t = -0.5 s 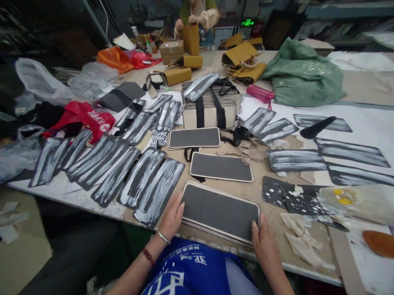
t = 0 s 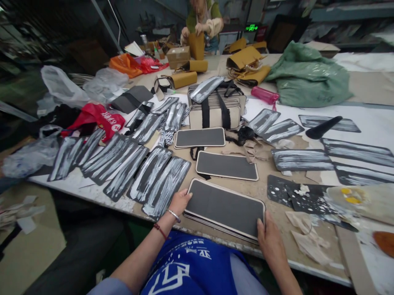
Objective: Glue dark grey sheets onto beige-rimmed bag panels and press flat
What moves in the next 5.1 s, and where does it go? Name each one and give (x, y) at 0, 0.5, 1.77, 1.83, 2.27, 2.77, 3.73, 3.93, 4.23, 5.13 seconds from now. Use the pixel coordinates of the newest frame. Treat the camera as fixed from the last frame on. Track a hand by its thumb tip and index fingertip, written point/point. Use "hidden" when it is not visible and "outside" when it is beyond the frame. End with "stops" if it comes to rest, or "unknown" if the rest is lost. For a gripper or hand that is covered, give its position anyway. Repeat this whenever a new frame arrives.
grey panel with beige rim: (225, 209) (223, 209) (222, 208) (221, 208) (222, 208) (220, 206) (221, 209) (224, 218) (229, 227) (206, 201)
left hand: (195, 194)/(196, 195) (193, 194)/(190, 201) (195, 196)/(195, 196) (196, 196)/(195, 196) (194, 195)/(195, 196) (193, 191)/(196, 193) (196, 197)/(201, 198) (195, 199)/(201, 199) (192, 205)/(197, 200) (167, 219)/(179, 205)
right hand: (258, 222)/(264, 211) (258, 221)/(263, 210) (265, 207)/(261, 210) (265, 207)/(262, 209) (265, 207)/(261, 209) (236, 200)/(237, 191) unknown

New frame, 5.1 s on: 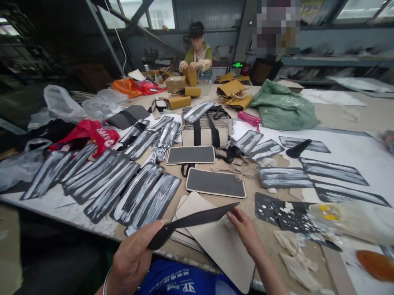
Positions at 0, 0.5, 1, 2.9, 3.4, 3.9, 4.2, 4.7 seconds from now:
grey panel with beige rim: (194, 220) (195, 211) (192, 156) stops
dark grey glue-backed sheet: (285, 178) (285, 178) (285, 178) (280, 171) (258, 193) (229, 222) (213, 227) (212, 226)
left hand: (151, 238)/(164, 222) (157, 201)/(160, 198) (166, 154)/(165, 151) unknown
right hand: (230, 213)/(229, 210) (229, 205)/(232, 211) (219, 151)/(221, 153) (285, 179)/(281, 182) unknown

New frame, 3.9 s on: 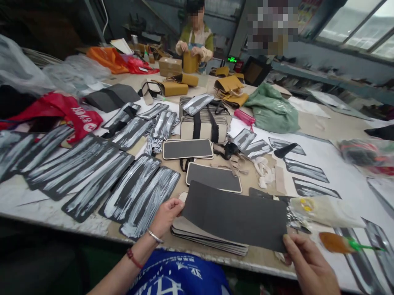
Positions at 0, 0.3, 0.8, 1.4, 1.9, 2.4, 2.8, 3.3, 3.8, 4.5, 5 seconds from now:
dark grey glue-backed sheet: (235, 216) (215, 221) (213, 220) (214, 220) (208, 219) (213, 220) (214, 220) (209, 220) (210, 220) (208, 221) (207, 223)
beige bag panel: (200, 230) (200, 230) (200, 230) (200, 230) (200, 230) (200, 230) (200, 230) (200, 230) (219, 217) (216, 216) (215, 216)
left hand: (186, 204)/(184, 208) (177, 214)/(175, 220) (177, 214)/(177, 220) (176, 215)/(176, 221) (179, 216)/(176, 221) (177, 216)/(176, 221) (176, 217)/(175, 221) (185, 213)/(183, 206) (202, 212)/(201, 195) stops
right hand: (287, 240)/(285, 239) (253, 236)/(253, 241) (248, 231)/(249, 238) (246, 230)/(248, 237) (248, 229)/(249, 237) (246, 230)/(249, 237) (245, 230)/(249, 236) (247, 229)/(249, 237) (248, 229)/(249, 237) (206, 216)/(215, 198) (229, 217)/(241, 202)

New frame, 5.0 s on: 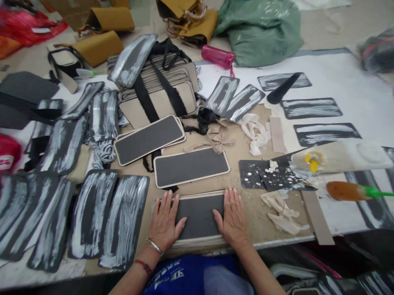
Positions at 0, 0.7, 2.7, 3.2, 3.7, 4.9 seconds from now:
dark grey glue-backed sheet: (198, 216) (206, 212) (158, 139) stops
dark grey glue-backed sheet: (222, 95) (222, 95) (221, 92) (226, 109) (239, 154) (194, 218)
beige bag panel: (198, 216) (201, 217) (158, 139) stops
left hand: (183, 217)/(179, 197) (150, 234)/(151, 217) unknown
right hand: (216, 210)/(227, 191) (238, 225)/(240, 212) (228, 108)/(225, 110) unknown

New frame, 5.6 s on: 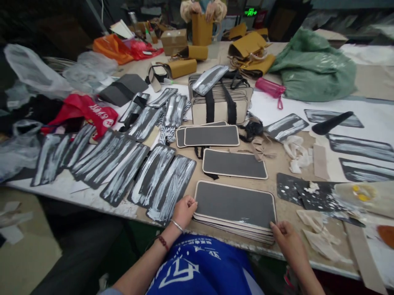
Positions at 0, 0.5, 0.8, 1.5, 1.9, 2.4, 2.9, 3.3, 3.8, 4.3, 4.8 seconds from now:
beige bag panel: (235, 207) (235, 207) (235, 207) (239, 207) (243, 206) (240, 203) (233, 204) (233, 205) (231, 210) stops
left hand: (196, 203)/(195, 207) (196, 202)/(194, 206) (196, 202)/(194, 206) (222, 199)/(221, 182) (220, 199)/(219, 183) (220, 199)/(220, 183) (203, 195)/(198, 182) (198, 196)/(196, 189) (197, 194)/(195, 203) (197, 194)/(196, 202) (197, 196)/(197, 198)
right hand: (271, 222)/(277, 230) (271, 222)/(277, 231) (271, 221)/(277, 231) (269, 217)/(273, 216) (220, 202)/(229, 185) (256, 207)/(269, 191) (278, 222)/(275, 213) (275, 215)/(274, 218) (271, 218)/(270, 226) (270, 220)/(271, 226) (277, 224)/(272, 222)

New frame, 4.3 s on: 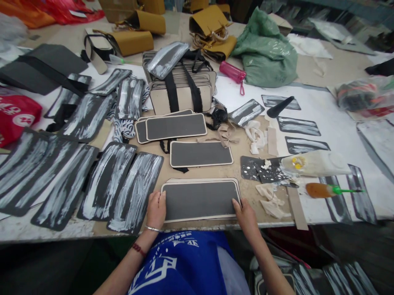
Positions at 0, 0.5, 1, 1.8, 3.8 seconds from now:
dark grey glue-backed sheet: (201, 199) (201, 200) (207, 203) (216, 214) (170, 193)
beige bag panel: (201, 200) (201, 201) (207, 204) (213, 215) (170, 193)
beige bag panel: hidden hidden (182, 188) (196, 194) (212, 217)
left hand: (164, 192)/(165, 200) (165, 195)/(167, 195) (173, 214)/(179, 204) (177, 225)/(188, 211) unknown
right hand: (235, 200)/(236, 204) (240, 202)/(237, 200) (240, 203)/(239, 198) (211, 180)/(216, 189) (221, 185)/(212, 187)

